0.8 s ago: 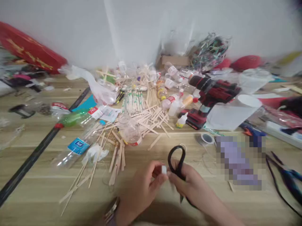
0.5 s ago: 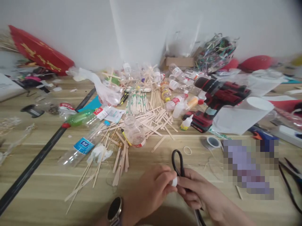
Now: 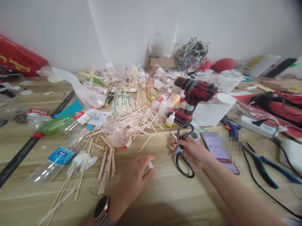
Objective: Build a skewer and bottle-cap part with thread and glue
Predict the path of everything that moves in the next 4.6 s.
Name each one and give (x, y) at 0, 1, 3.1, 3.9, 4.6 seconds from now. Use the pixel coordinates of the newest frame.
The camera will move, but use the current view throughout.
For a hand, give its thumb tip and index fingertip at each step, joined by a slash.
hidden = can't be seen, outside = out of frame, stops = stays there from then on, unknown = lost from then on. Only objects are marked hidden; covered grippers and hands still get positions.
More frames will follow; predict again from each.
black-handled scissors: (181, 149) (188, 158) (163, 151) stops
white bottle cap with a hole: (150, 165) (139, 155) stops
left hand: (150, 168)/(153, 163) outside/(162, 186) (187, 198)/(187, 195) (141, 157)/(145, 155) (138, 160)/(144, 158)
right hand: (171, 140)/(176, 137) (177, 148)/(181, 143) (177, 130)/(178, 126) (170, 122)/(173, 122) (141, 123)/(143, 120)

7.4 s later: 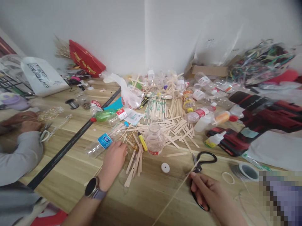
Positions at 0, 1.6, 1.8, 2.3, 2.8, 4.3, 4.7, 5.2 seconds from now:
long bamboo skewer: (182, 185) (189, 163) stops
length of thin thread: hidden (121, 134) (125, 153) (151, 210) (201, 185) (184, 178) stops
left hand: (124, 147)/(127, 148) (123, 133)/(121, 139) (127, 146)/(120, 157) (130, 207)/(124, 220) (153, 178)/(145, 186) (179, 175)/(178, 177) (176, 182)/(178, 185) (177, 181)/(177, 183)
right hand: (187, 171)/(192, 189) (175, 185)/(168, 186) (155, 183)/(143, 165) (184, 209)/(173, 213) (272, 199)/(263, 197) (193, 184)/(188, 183) (188, 183)/(183, 182) (188, 177)/(184, 179)

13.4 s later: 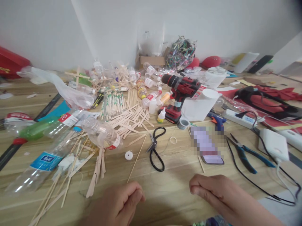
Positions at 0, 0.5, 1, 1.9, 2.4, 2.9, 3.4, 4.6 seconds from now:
white bottle cap with a hole: (129, 155) (129, 155) (129, 155) (129, 155) (129, 155) (129, 155) (133, 160) (127, 151)
long bamboo skewer: (135, 163) (135, 163) (135, 163) (137, 159) (152, 166) (144, 171) (146, 168) (126, 171)
length of thin thread: (166, 193) (147, 186) (151, 136) (166, 165) (194, 177) (168, 165) (163, 163) (177, 163)
small clear bottle with red label: (102, 134) (102, 134) (102, 134) (102, 134) (102, 134) (102, 134) (102, 134) (99, 118)
right hand: (190, 186)/(199, 203) (149, 183)/(144, 184) (156, 139)/(156, 143) (159, 136)/(158, 136) (156, 142)/(156, 149) (153, 140)/(157, 148) (152, 139)/(159, 148) (144, 131)/(144, 133)

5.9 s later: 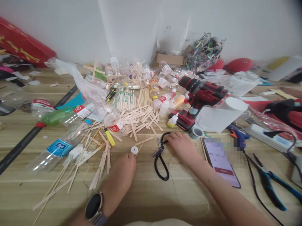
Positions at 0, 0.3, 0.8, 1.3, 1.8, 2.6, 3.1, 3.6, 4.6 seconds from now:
black-handled scissors: (161, 153) (159, 147) (158, 146) (158, 144) (172, 150) (169, 152) (168, 153) (169, 150) (164, 164)
flat wooden craft stick: (92, 153) (92, 153) (92, 153) (92, 153) (92, 153) (92, 153) (84, 138) (75, 129) (149, 164)
left hand: (131, 160)/(133, 161) (173, 193)/(180, 181) (173, 193)/(171, 180) (145, 156)/(152, 162) (123, 165)/(125, 163) (75, 154)/(75, 163) (70, 149)/(73, 152) (67, 142)/(68, 147) (142, 170)/(148, 172)

